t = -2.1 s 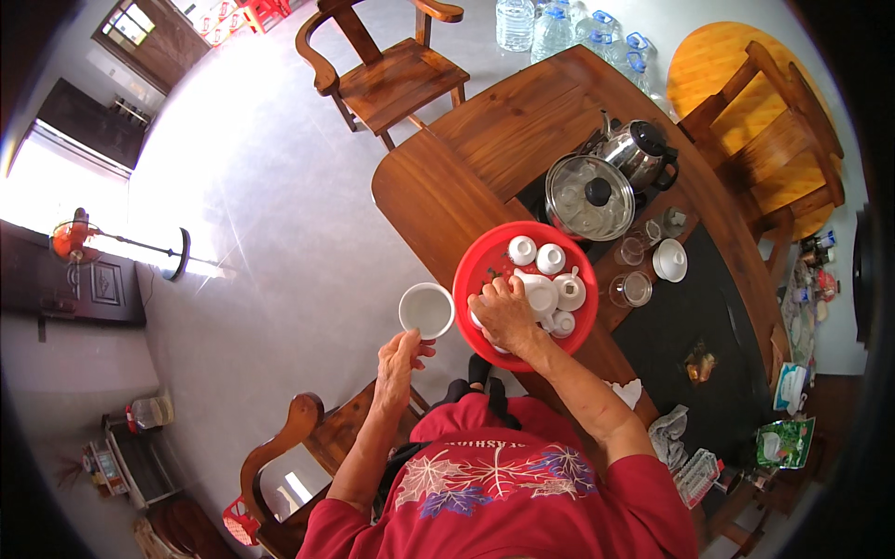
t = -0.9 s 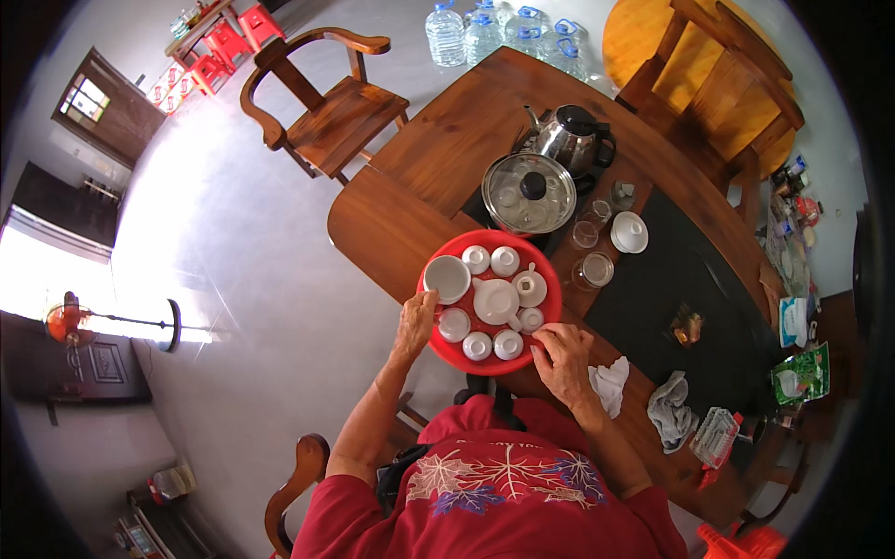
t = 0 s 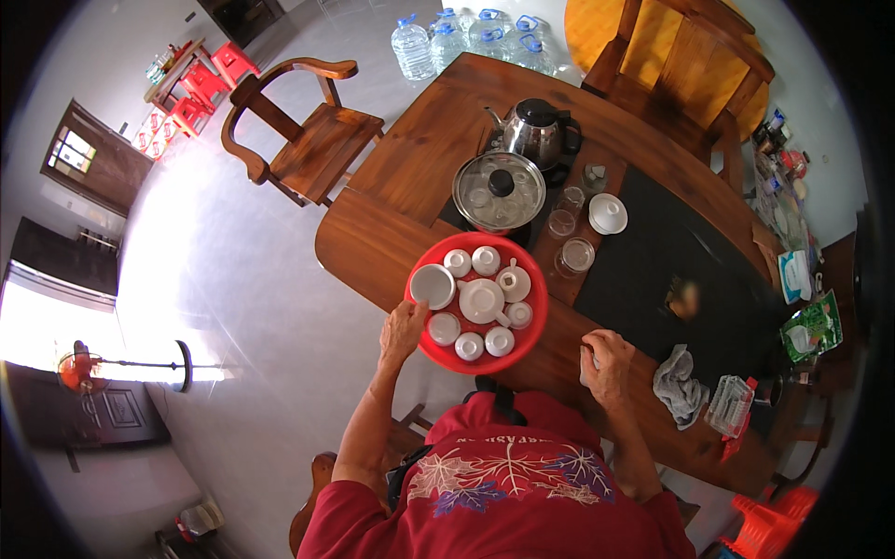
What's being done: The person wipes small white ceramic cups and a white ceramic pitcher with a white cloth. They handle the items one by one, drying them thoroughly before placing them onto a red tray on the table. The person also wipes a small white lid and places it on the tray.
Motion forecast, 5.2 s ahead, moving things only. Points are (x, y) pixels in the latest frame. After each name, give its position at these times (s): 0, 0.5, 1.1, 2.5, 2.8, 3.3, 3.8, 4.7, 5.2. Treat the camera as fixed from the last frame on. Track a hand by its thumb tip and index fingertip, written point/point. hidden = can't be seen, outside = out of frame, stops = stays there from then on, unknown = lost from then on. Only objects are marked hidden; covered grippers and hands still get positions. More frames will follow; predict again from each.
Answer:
white cloth: (593, 362) (594, 372) (611, 351) (611, 351) (611, 367) (652, 386) (683, 377) (663, 356) (658, 367)
white lidded tea bowl: (607, 214) (607, 214) (607, 214) (607, 214) (607, 214) (607, 214) (607, 214) (599, 221) (615, 290)
left hand: (426, 303)/(419, 313) (414, 295)/(418, 304) (414, 307)/(411, 299) (419, 311)/(414, 304) (404, 304)/(396, 288) (570, 360)/(576, 349) (605, 335)/(605, 319) (610, 240)/(600, 204) (618, 313)/(618, 263)
right hand: (585, 350)/(587, 340) (599, 361)/(602, 350) (431, 282)/(424, 259) (478, 311)/(470, 272) (592, 358)/(606, 332) (611, 390)/(610, 377) (636, 375)/(634, 360) (631, 376)/(629, 359) (631, 370)/(628, 355)

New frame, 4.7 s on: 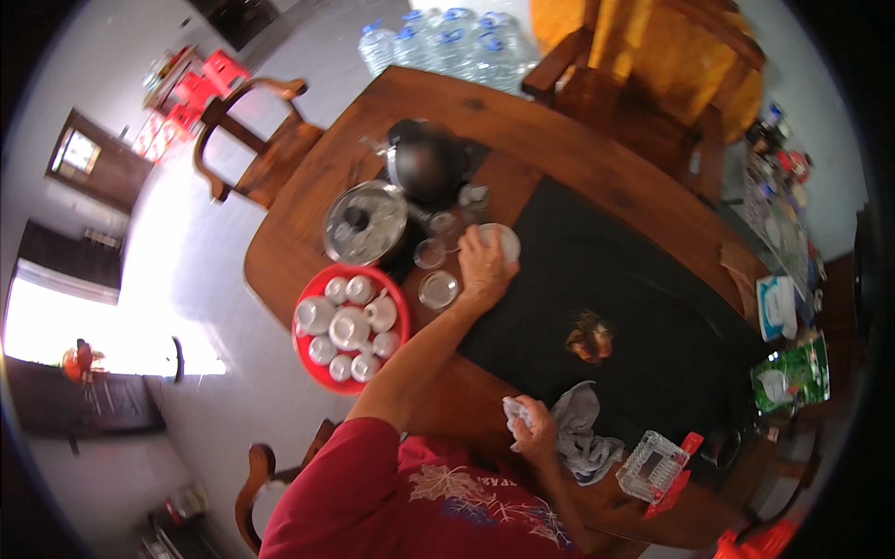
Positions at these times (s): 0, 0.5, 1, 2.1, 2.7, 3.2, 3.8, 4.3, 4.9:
white cloth: (517, 416) (512, 426) (493, 330) (524, 368) (514, 385) (546, 355) (543, 412) (538, 397) (516, 387)
white lidded tea bowl: (496, 246) (503, 326) (495, 323) (497, 324) (497, 328) (498, 372) (501, 322) (488, 258) (485, 250)
left hand: (513, 266)/(496, 227) (513, 348)/(504, 296) (504, 341)/(495, 300) (499, 350)/(493, 292) (499, 352)/(498, 295) (491, 391)/(513, 339) (501, 345)/(503, 286) (492, 283)/(488, 228) (488, 274)/(488, 226)
right hand: (519, 419)/(520, 400) (524, 411)/(524, 394) (504, 331)/(506, 315) (532, 346)/(522, 330) (509, 359)/(503, 359) (510, 328)/(496, 334) (516, 371)/(494, 370) (511, 380)/(500, 384) (503, 383)/(508, 368)

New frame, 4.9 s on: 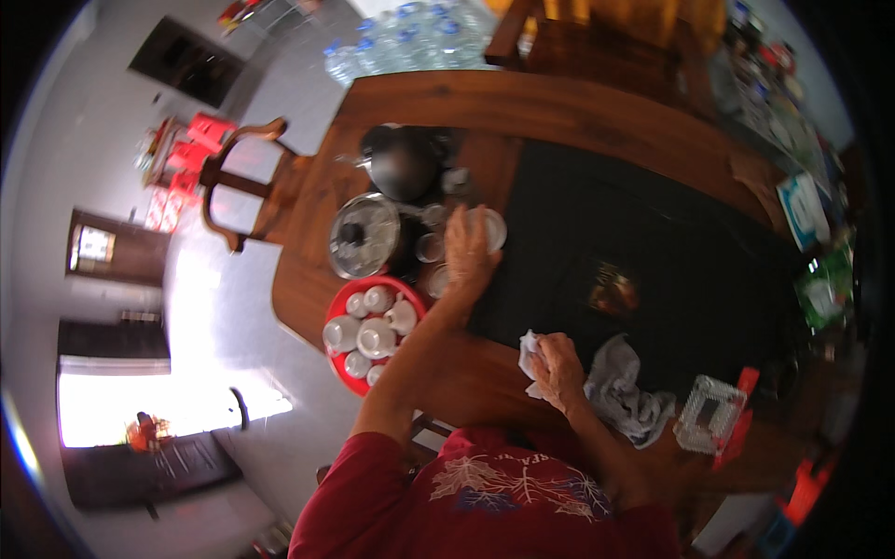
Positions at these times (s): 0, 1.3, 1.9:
white cloth: (531, 362) (438, 357) (546, 391)
round red tray: (376, 335) (387, 346) (479, 373)
left hand: (495, 253)/(479, 206) (354, 379)/(353, 371) (430, 406)/(429, 395)
right hand: (534, 358)/(536, 342) (435, 357)/(447, 351) (542, 383)/(552, 379)

